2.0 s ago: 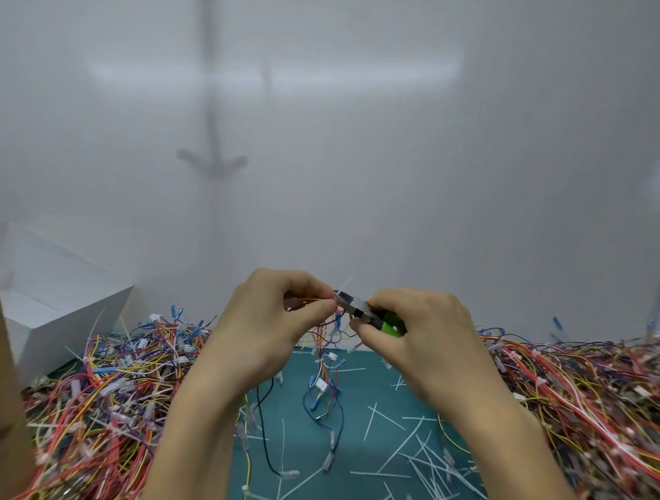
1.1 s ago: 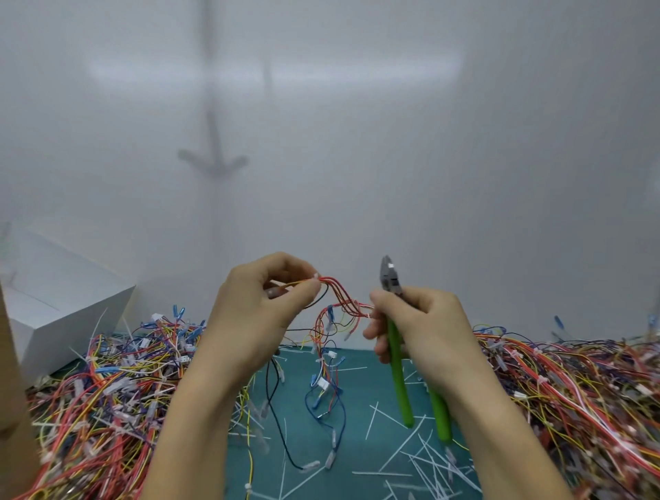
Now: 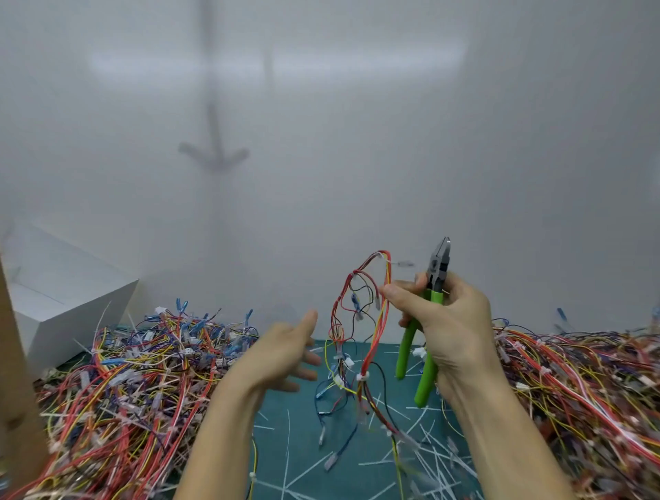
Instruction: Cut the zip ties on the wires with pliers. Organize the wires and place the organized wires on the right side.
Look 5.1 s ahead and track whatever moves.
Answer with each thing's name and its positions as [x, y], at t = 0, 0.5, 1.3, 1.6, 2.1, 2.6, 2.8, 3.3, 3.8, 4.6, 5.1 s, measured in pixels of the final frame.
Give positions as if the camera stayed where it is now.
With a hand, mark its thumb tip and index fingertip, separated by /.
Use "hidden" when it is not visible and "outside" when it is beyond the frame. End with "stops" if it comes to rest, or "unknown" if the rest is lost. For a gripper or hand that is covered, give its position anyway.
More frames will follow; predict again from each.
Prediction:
green-handled cutting pliers: [428, 314] [392, 339] [395, 380] [423, 426] [420, 440] stops
multicolored wire harness: [369, 314] [346, 331] [283, 340] [296, 327] [320, 315] [438, 310] [448, 311] [405, 316] [400, 309] [422, 300] [432, 304]
left hand: [316, 309]/[318, 347] [314, 266]/[340, 288] [281, 220]/[319, 238] [300, 236]/[333, 217] [336, 280]/[361, 261] [356, 335]/[336, 338] [333, 282]/[324, 278] [340, 232]/[340, 234] [325, 239]/[324, 226] [388, 326]/[388, 314] [397, 342]/[398, 345]
right hand: [382, 288]/[410, 284] [350, 361]/[365, 346] [375, 368]/[396, 381] [382, 402]/[411, 383] [421, 255]/[387, 280] [438, 242]/[413, 234] [435, 244]/[412, 239] [374, 267]/[360, 260] [388, 279]/[384, 275] [420, 255]/[422, 248] [442, 252]/[442, 243]

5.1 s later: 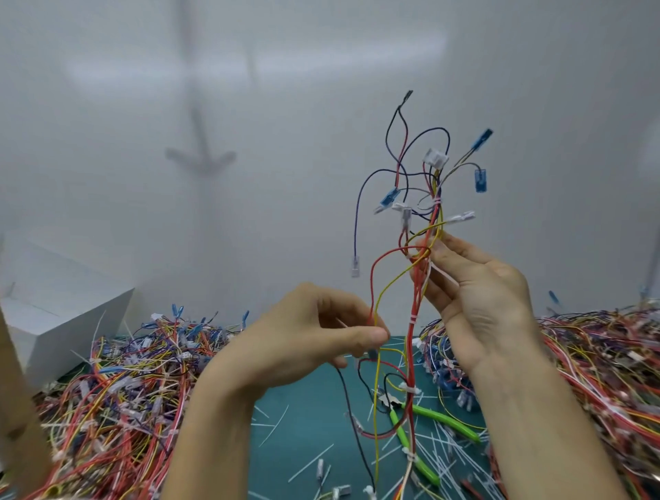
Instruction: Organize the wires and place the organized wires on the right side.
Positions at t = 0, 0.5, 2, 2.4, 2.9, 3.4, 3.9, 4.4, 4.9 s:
multicolored wire harness: [417, 294] [421, 293] [389, 312] [394, 315] [376, 309] [356, 249] [385, 303] [371, 320] [378, 322]
left hand: [385, 332]/[386, 335] [394, 303]/[392, 299] [354, 348]/[342, 348] [334, 297]/[328, 305] [338, 344]/[339, 349] [308, 248]/[311, 246] [345, 350]/[350, 345] [358, 258]/[376, 279] [376, 304]/[388, 286]
right hand: [425, 242]/[425, 233] [432, 240]/[433, 232] [401, 253]/[396, 246] [427, 240]/[422, 231] [441, 243]/[437, 237] [428, 240]/[421, 231] [443, 237]/[430, 224] [358, 309]/[344, 290] [368, 247]/[355, 269]

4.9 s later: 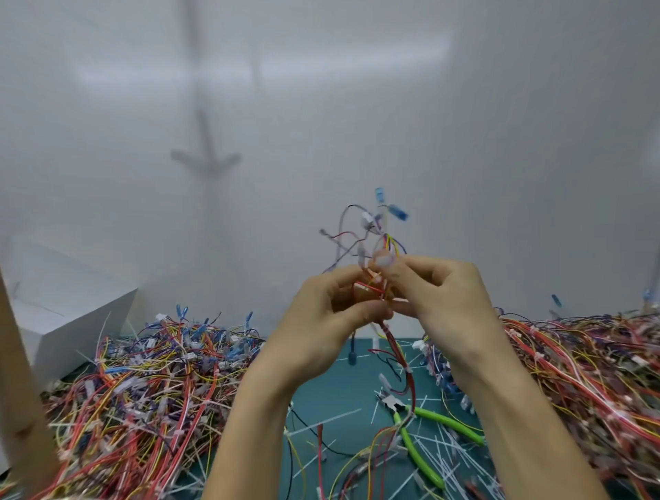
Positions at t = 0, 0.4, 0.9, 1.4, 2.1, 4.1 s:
multicolored wire harness: [386, 325] [431, 308] [437, 308] [388, 295] [425, 298] [531, 358]
left hand: [384, 306]/[395, 289] [419, 401]/[379, 347] [418, 440]/[416, 444] [307, 311]/[312, 314] [417, 344]/[399, 338] [412, 338]/[413, 332]
right hand: [376, 250]/[363, 272] [435, 230]/[418, 231] [457, 224]/[437, 219] [446, 238]/[428, 240] [441, 205]/[414, 197] [445, 326]/[457, 335]

